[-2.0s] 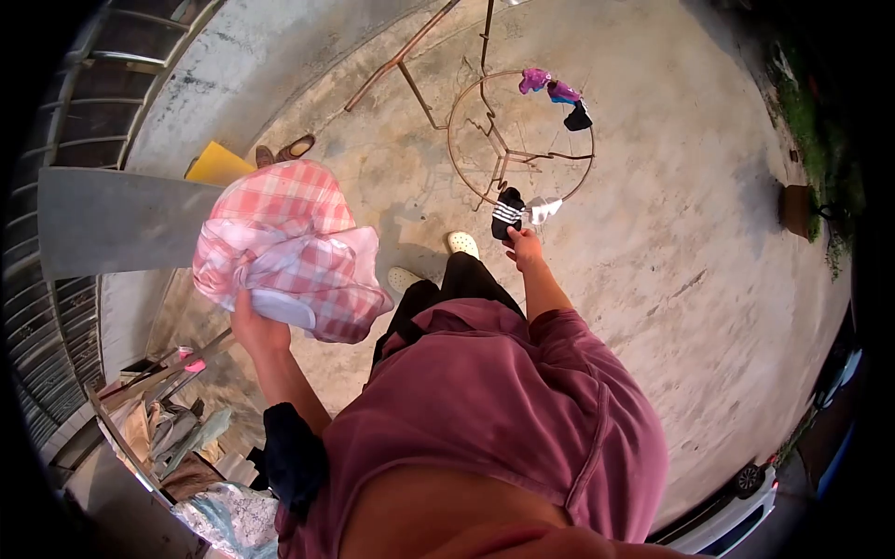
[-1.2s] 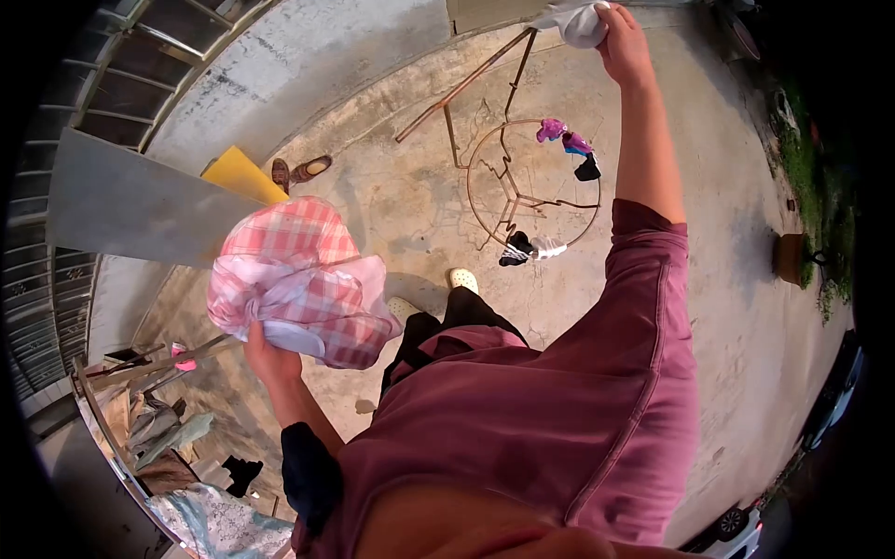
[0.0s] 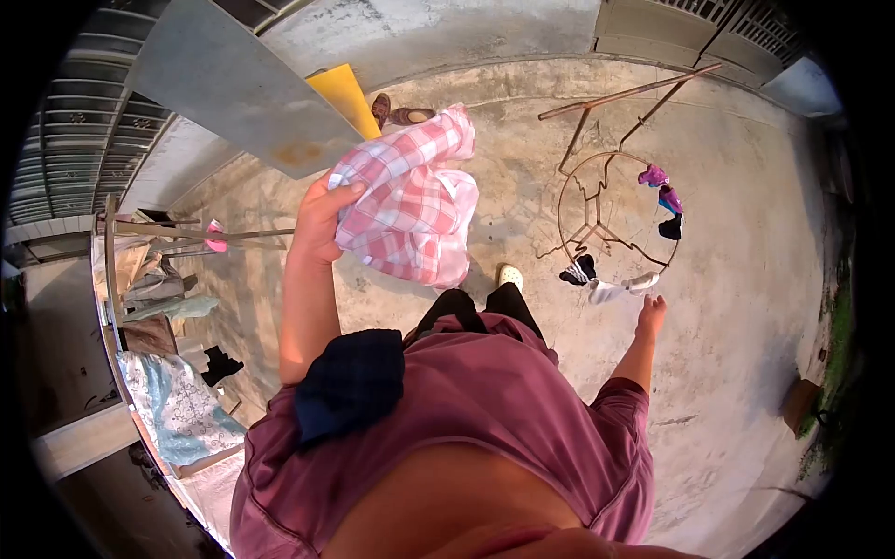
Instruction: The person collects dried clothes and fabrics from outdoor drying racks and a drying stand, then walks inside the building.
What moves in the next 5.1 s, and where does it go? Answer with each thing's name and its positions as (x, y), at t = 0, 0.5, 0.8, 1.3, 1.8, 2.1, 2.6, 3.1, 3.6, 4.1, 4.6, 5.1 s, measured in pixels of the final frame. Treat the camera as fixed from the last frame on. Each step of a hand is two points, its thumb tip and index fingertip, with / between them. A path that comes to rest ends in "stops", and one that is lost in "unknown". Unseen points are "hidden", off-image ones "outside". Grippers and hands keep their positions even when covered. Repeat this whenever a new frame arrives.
pink plaid sun hat: (408, 203) (268, 221) (372, 147) (630, 136) (622, 133) (617, 131) (566, 151) (574, 172) (551, 178) (472, 145) (349, 158) (594, 158)
left hand: (360, 185)/(368, 159) (319, 168)/(357, 141) (292, 137)/(349, 98) (536, 93)/(542, 80) (473, 143)/(485, 142) (477, 155)/(489, 153) (499, 181)/(493, 188) (528, 192)/(540, 202) (492, 189)/(508, 187) (368, 136)/(406, 116) (227, 186)/(276, 130) (456, 157)/(476, 148)
right hand: (646, 295)/(658, 296) (428, 257)/(410, 227) (517, 107)/(487, 77) (703, 96)/(694, 89) (627, 171)/(629, 159) (573, 176)/(574, 166) (567, 178)/(563, 175) (620, 175)/(619, 177) (643, 176)/(644, 178) (596, 212)/(592, 206) (584, 111)/(569, 93) (698, 137)/(692, 120)

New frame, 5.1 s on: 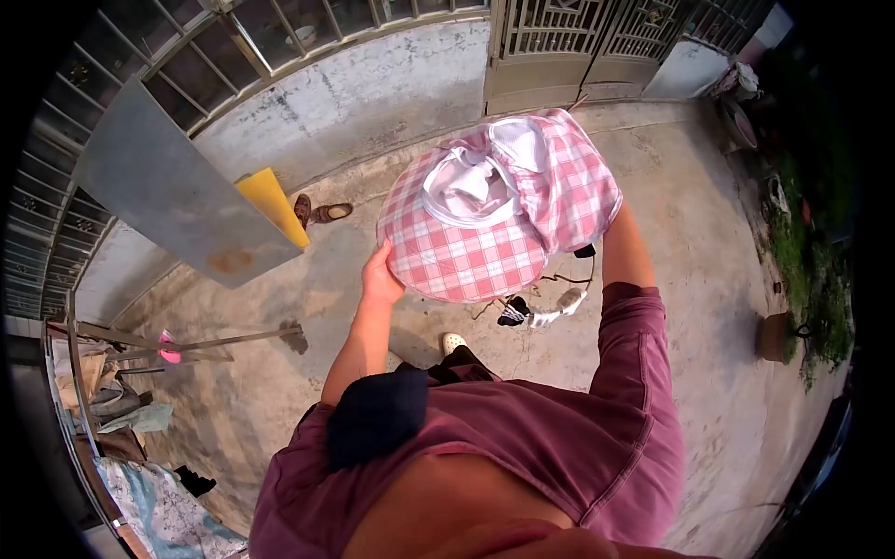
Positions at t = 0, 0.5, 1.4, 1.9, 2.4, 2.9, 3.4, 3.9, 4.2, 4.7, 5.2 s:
pink plaid sun hat: (492, 210) (486, 206) (360, 249) stops
navy blue shorts: (378, 418) (378, 418) (358, 424) (269, 453) (182, 379) (174, 366) (210, 374) (196, 380) (162, 350) (161, 325) (174, 317)
left hand: (383, 239)/(397, 229) (421, 262)/(418, 260) (314, 286)/(323, 281) (240, 332)/(251, 323) (131, 403)/(154, 394) (118, 379)/(118, 368) (156, 391)/(173, 348) (131, 425)/(131, 413) (153, 433)/(165, 426) (165, 366)/(175, 356) (145, 438)/(129, 415)
right hand: (576, 165)/(569, 153) (573, 138)/(583, 132) (337, 442)/(310, 435) (220, 450)/(195, 453) (139, 389)/(124, 384) (188, 387)/(183, 385) (156, 408)/(154, 412) (156, 399)/(152, 401) (107, 374)/(101, 374) (114, 404)/(109, 402) (135, 228)/(132, 233)

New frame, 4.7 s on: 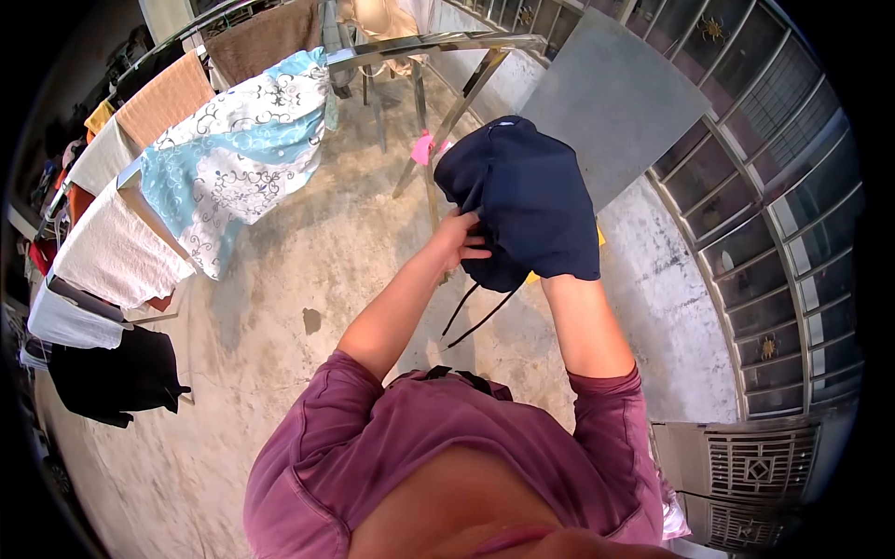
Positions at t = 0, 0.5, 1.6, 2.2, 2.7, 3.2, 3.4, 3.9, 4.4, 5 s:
navy blue shorts: (520, 200) (528, 220) (495, 218) (485, 264) (560, 102) (461, 52) (436, 71) (454, 100) stops
left hand: (480, 211)/(480, 214) (403, 193)/(435, 163) (415, 112)/(448, 117) (556, 212)/(557, 225) (559, 30)/(565, 29) (428, 7)/outside (357, 40)/(367, 26) (362, 103)/(367, 101) (339, 318)/(344, 320) (444, 431)/(446, 428)
right hand: (500, 182)/(501, 170) (652, 208)/(639, 191) (579, 224)/(566, 203) (558, 214)/(550, 197) (606, 133)/(604, 129) (579, 144)/(576, 139) (566, 163)/(564, 158) (537, 232)/(533, 227) (536, 363)/(533, 356) outside

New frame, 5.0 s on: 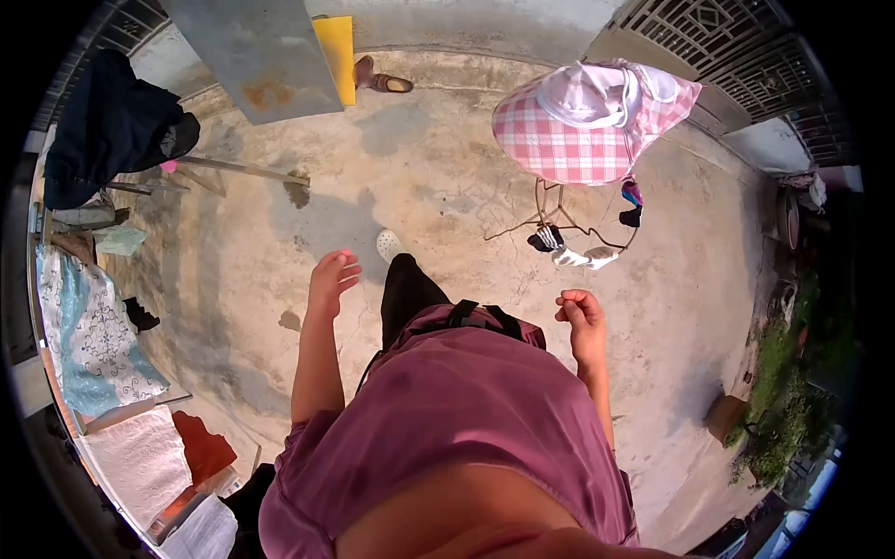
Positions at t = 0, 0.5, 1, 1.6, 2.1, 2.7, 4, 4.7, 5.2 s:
steel door with grille: (766, 91) (766, 91) (766, 91) (766, 91) (766, 91) (786, 77) (790, 164) (790, 164) hidden
left hand: (343, 259)/(349, 255) (589, 270)/(585, 267) (716, 280)/(711, 281) (771, 165)/(756, 153) (794, 89)/(786, 83) (777, 57)/(772, 42) unknown
right hand: (568, 303)/(564, 296) (649, 405)/(651, 399) (701, 399)/(701, 395) (769, 306)/(767, 303) (786, 246)/(784, 244) (786, 172)/(783, 170) (766, 166)/(763, 168) (762, 97)/(759, 98) (756, 83)/(753, 84)

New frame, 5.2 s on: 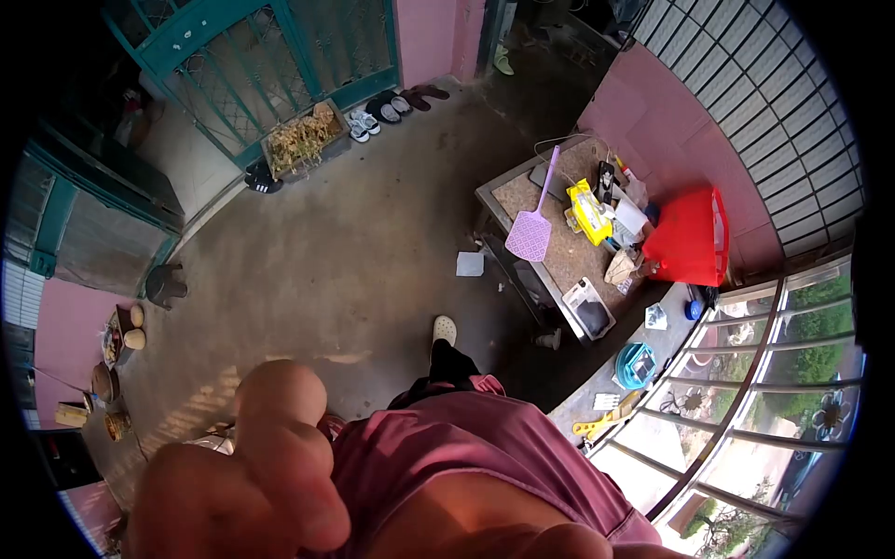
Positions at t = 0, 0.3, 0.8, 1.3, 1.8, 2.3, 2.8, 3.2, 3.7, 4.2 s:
right hand: (525, 417)/(523, 413) (528, 305)/(525, 306) (509, 234)/(508, 238) (549, 150)/(546, 154) (555, 111)/(557, 114) (578, 97)/(578, 101) (610, 63)/(610, 68) (629, 40)/(628, 43) (647, 48)/(646, 50) (651, 45)/(651, 48)

